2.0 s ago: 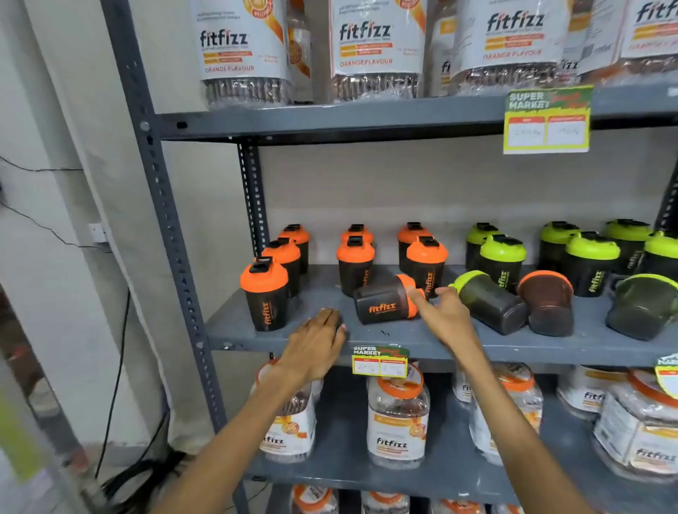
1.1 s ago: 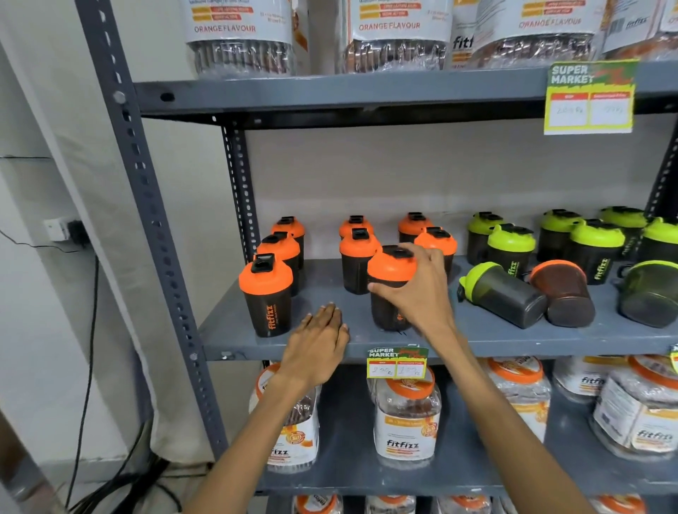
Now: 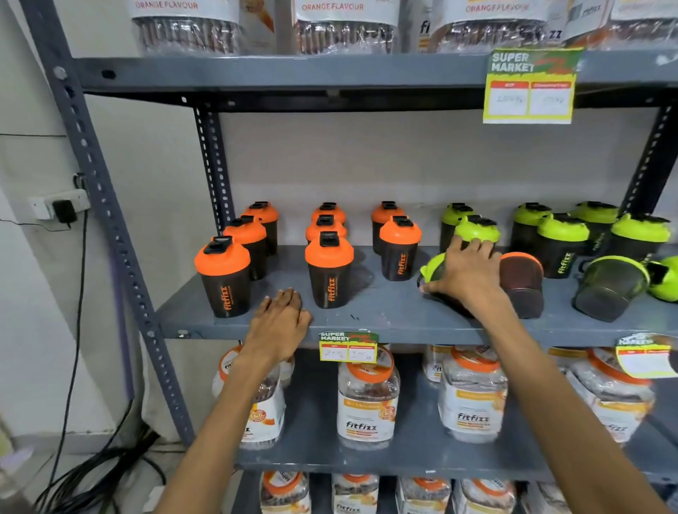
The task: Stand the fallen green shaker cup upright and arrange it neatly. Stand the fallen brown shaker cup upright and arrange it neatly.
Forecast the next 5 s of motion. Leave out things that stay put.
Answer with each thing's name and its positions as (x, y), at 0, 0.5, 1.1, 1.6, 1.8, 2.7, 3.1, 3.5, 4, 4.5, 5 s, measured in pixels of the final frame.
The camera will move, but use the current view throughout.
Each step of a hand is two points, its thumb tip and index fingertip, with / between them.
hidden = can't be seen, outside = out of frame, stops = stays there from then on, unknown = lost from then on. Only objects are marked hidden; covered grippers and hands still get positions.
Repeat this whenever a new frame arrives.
black shaker cup with green lid: (450, 284) (461, 269) (473, 265) (478, 267) stops
brownish shaker cup with orange lid: (521, 284) (521, 284) (521, 284) (518, 281) (522, 283) (418, 266) (407, 266) (405, 272) stops
black shaker cup with green lid: (611, 287) (611, 287) (611, 287) (611, 287) (611, 287) (611, 287) (611, 287) (611, 287) (611, 287) (602, 288) (598, 294)
left hand: (303, 309)/(297, 294) (301, 313)/(296, 299) (303, 311)/(296, 295) (303, 312)/(297, 298) (303, 312)/(297, 301) (303, 311)/(297, 295) (301, 310)/(296, 294) (302, 313)/(302, 300) (557, 340)/(546, 333) (560, 308)/(545, 310) (553, 301)/(529, 297)
right hand: (419, 290)/(461, 243) (433, 263)/(460, 229) (458, 258)/(487, 230) (495, 274)/(560, 275) (506, 279)/(560, 283) (394, 293)/(437, 270) (384, 290)/(427, 271) (410, 310)/(438, 286) (630, 312)/(644, 307) (632, 265)/(677, 270) (613, 275)/(640, 279)

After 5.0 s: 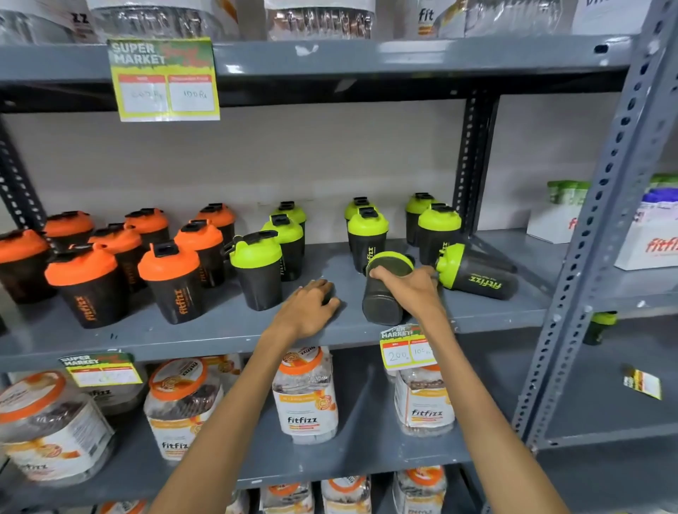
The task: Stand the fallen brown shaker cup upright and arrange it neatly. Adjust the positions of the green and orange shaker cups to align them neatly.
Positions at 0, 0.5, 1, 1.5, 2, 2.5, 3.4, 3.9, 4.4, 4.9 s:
black shaker cup with green lid: (387, 287) (382, 263) (378, 266) (378, 266) (378, 266) (378, 266) (378, 260) (395, 261) (384, 263) (384, 263)
black shaker cup with green lid: (477, 272) (477, 272) (477, 272) (467, 268) (447, 262) (450, 262) (449, 257) (462, 252) stops
left hand: (336, 299)/(327, 295) (339, 300)/(330, 295) (337, 299)/(329, 284) (337, 295)/(330, 287) (338, 296)/(332, 284) (336, 296)/(328, 281) (404, 289)/(357, 268) (420, 294)/(383, 258) (412, 292)/(373, 262) (411, 294)/(376, 263)
right hand: (371, 269)/(422, 269) (359, 276)/(402, 238) (398, 266)/(421, 247) (474, 289)/(474, 242) (438, 276)/(463, 242) (439, 272)/(466, 251) (434, 284)/(479, 258) (447, 277)/(485, 252) (449, 281)/(486, 258) (445, 282)/(482, 259)

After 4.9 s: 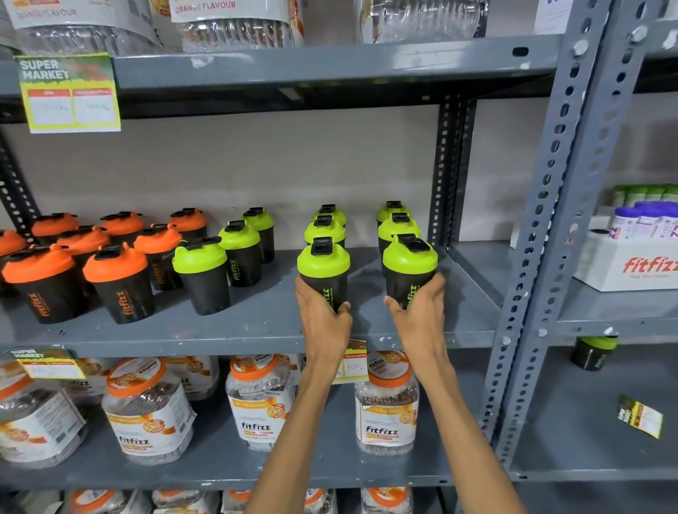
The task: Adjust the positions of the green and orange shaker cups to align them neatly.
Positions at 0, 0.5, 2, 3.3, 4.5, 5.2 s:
black shaker cup with green lid: (202, 276) (202, 276) (203, 271) (218, 284) stops
black shaker cup with green lid: (324, 273) (326, 274) (350, 279) stops
black shaker cup with green lid: (409, 270) (410, 273) (389, 276) stops
left hand: (348, 307)/(313, 273) (355, 304)/(289, 275) (134, 305)/(103, 285) (140, 313)/(119, 294) (144, 313)/(108, 287) (127, 312)/(80, 289)
right hand: (386, 296)/(427, 274) (381, 302)/(440, 272) (180, 295)/(222, 279) (198, 313)/(235, 285) (188, 311)/(229, 286) (168, 314)/(215, 287)

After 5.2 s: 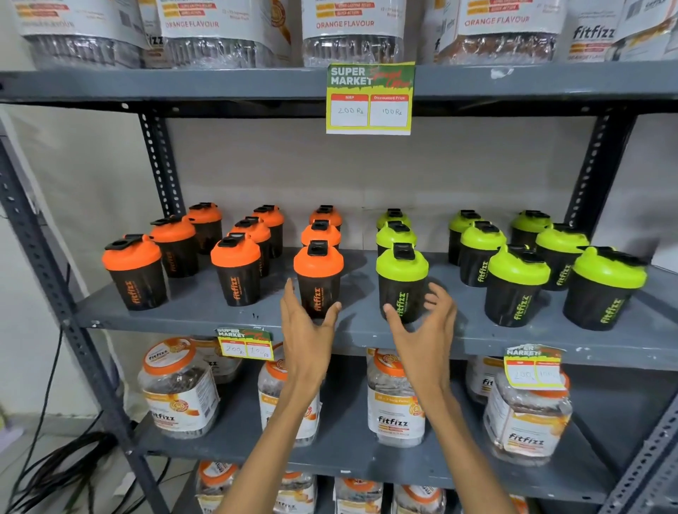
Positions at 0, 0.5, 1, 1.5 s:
left hand: (338, 303)/(292, 277) (195, 288)/(163, 270) (154, 289)/(106, 277) (150, 292)/(114, 271)
right hand: (386, 308)/(429, 285) (252, 305)/(267, 290) (207, 293)/(266, 268) (210, 298)/(248, 276)

